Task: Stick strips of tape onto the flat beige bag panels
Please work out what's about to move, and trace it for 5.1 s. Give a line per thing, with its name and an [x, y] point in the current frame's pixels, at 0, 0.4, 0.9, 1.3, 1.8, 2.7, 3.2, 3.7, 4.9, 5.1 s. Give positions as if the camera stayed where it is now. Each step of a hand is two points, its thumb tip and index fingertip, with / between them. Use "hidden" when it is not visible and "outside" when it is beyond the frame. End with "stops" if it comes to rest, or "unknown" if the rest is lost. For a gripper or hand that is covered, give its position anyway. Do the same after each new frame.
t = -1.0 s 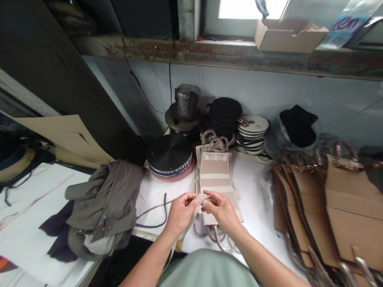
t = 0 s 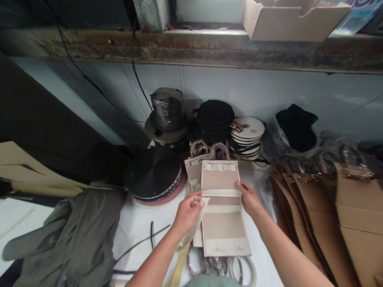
long cream tape strip: [186, 244] [184, 254] [184, 235] [179, 249] [180, 244] [184, 235] [207, 188] [184, 239] outside outside
flat beige bag panel with handles: [223, 207] [254, 208] [253, 217] [256, 213] stops
flat beige bag panel with handles: hidden [201, 177] [201, 177] [201, 180] [202, 182] [203, 176] [208, 173] [207, 185] [155, 241] [138, 246]
stack of beige bag panels: [193, 187] [193, 187] [193, 187] [193, 187] [193, 187] [196, 217] [198, 223] [198, 224] outside outside
left hand: [204, 203]/[204, 205] [202, 207]/[203, 208] [195, 191]/[194, 193] [193, 194]/[191, 196] [195, 192]/[195, 194] [200, 183]/[201, 184] [207, 187]/[208, 186] [202, 183]/[202, 185] [124, 246]/[127, 241] [101, 260]/[106, 254]
right hand: [239, 183]/[235, 186] [267, 188]/[267, 189] [253, 194]/[258, 185] [218, 211]/[218, 200] [214, 211]/[218, 202] [218, 208]/[218, 202] [218, 209]/[219, 204] [204, 209]/[213, 194] [167, 222]/[170, 212] [152, 228]/[154, 218]

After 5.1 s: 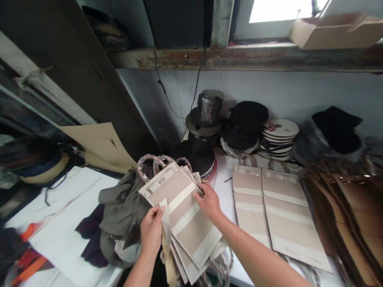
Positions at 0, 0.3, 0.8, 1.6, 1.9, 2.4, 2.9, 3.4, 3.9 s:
long cream tape strip: [166, 239] [150, 252] [152, 250] [200, 239] outside [172, 263] [174, 252] [175, 253] [185, 250]
flat beige bag panel with handles: [183, 211] [167, 218] [179, 215] [205, 195] stops
stack of beige bag panels: [180, 247] [163, 256] [159, 242] stops
left hand: [165, 209]/[164, 209] [147, 216]/[147, 217] [149, 216]/[151, 218] [202, 241]/[200, 239] [224, 237]/[220, 224] [214, 218]/[216, 223] [209, 216]/[209, 211] [211, 218]/[207, 204] [221, 213]/[223, 215]
right hand: [197, 195]/[198, 189] [180, 201]/[179, 196] [187, 201]/[185, 199] [214, 237]/[207, 226] [227, 231]/[226, 237] [219, 213]/[218, 218] [213, 161]/[212, 163] [212, 156]/[213, 154] [226, 213]/[226, 211]

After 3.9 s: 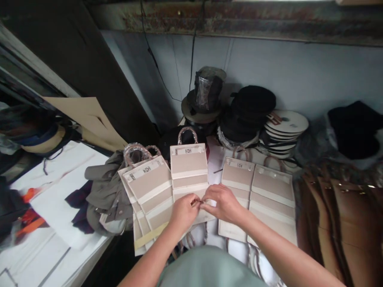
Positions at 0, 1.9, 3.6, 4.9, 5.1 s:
long cream tape strip: [153, 234] [208, 205] [176, 221] hidden hidden
left hand: [198, 204]/[200, 206] [209, 209]/[205, 200] [213, 206]/[214, 211] [217, 227]/[220, 228] [217, 226]/[219, 227]
right hand: [201, 206]/[202, 203] [258, 161]/[252, 160] [241, 158]/[240, 163] [241, 149]/[237, 150] [262, 159]/[260, 159]

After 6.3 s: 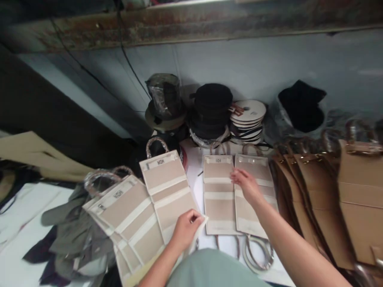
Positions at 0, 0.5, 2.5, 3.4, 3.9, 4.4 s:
long cream tape strip: [150, 261] outside [155, 245] [131, 279] [127, 277] [128, 280]
left hand: [203, 219]/[202, 225] [193, 227]/[193, 219] [198, 220]/[201, 219] [187, 228]/[188, 221] [174, 225]/[180, 228] [167, 218]/[170, 220]
right hand: [234, 175]/[233, 173] [192, 219]/[194, 221] [221, 154]/[222, 156] [186, 222]/[185, 221] [183, 211]/[182, 215] [155, 167]/[158, 170]

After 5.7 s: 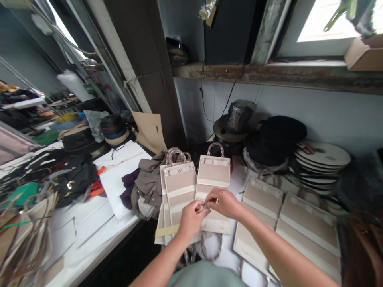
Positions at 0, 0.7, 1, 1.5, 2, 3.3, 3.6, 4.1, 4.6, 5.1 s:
long cream tape strip: [168, 231] [165, 215] [168, 212] [179, 205] [172, 204] [158, 216] [187, 196] [164, 213] [167, 211] [169, 203]
flat beige bag panel with handles: [213, 191] [213, 191] [213, 191] [213, 196] [213, 194] [225, 195] stops
flat beige bag panel with handles: [181, 199] [181, 199] [181, 199] [183, 199] [185, 204] [200, 198] [202, 194] stops
left hand: [208, 210]/[206, 207] [196, 193]/[198, 196] [202, 197]/[204, 200] [175, 191]/[175, 195] [169, 188]/[170, 191] [187, 184]/[188, 186] [191, 188]/[191, 190] [199, 197]/[200, 190] [201, 194]/[201, 197] [202, 192]/[205, 192]
right hand: [211, 204]/[206, 203] [202, 187]/[202, 190] [206, 164]/[206, 167] [205, 158]/[206, 157] [203, 161]/[202, 161] [209, 178]/[208, 176] [194, 192]/[192, 191] [205, 193]/[201, 189] [208, 190]/[207, 192] [207, 188]/[205, 190]

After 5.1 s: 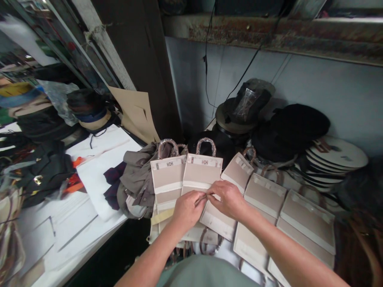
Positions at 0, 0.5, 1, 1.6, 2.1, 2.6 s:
long cream tape strip: [163, 216] [167, 211] [167, 216] [161, 222] [159, 227] [164, 216]
left hand: [204, 199]/[208, 199] [208, 196]/[213, 198] [203, 204]/[207, 201] [201, 208]/[199, 192] [201, 208]/[202, 210] [204, 205]/[206, 209]
right hand: [210, 195]/[208, 198] [217, 171]/[216, 173] [217, 162]/[219, 157] [218, 171]/[217, 166] [207, 203]/[205, 206] [207, 166]/[206, 169]

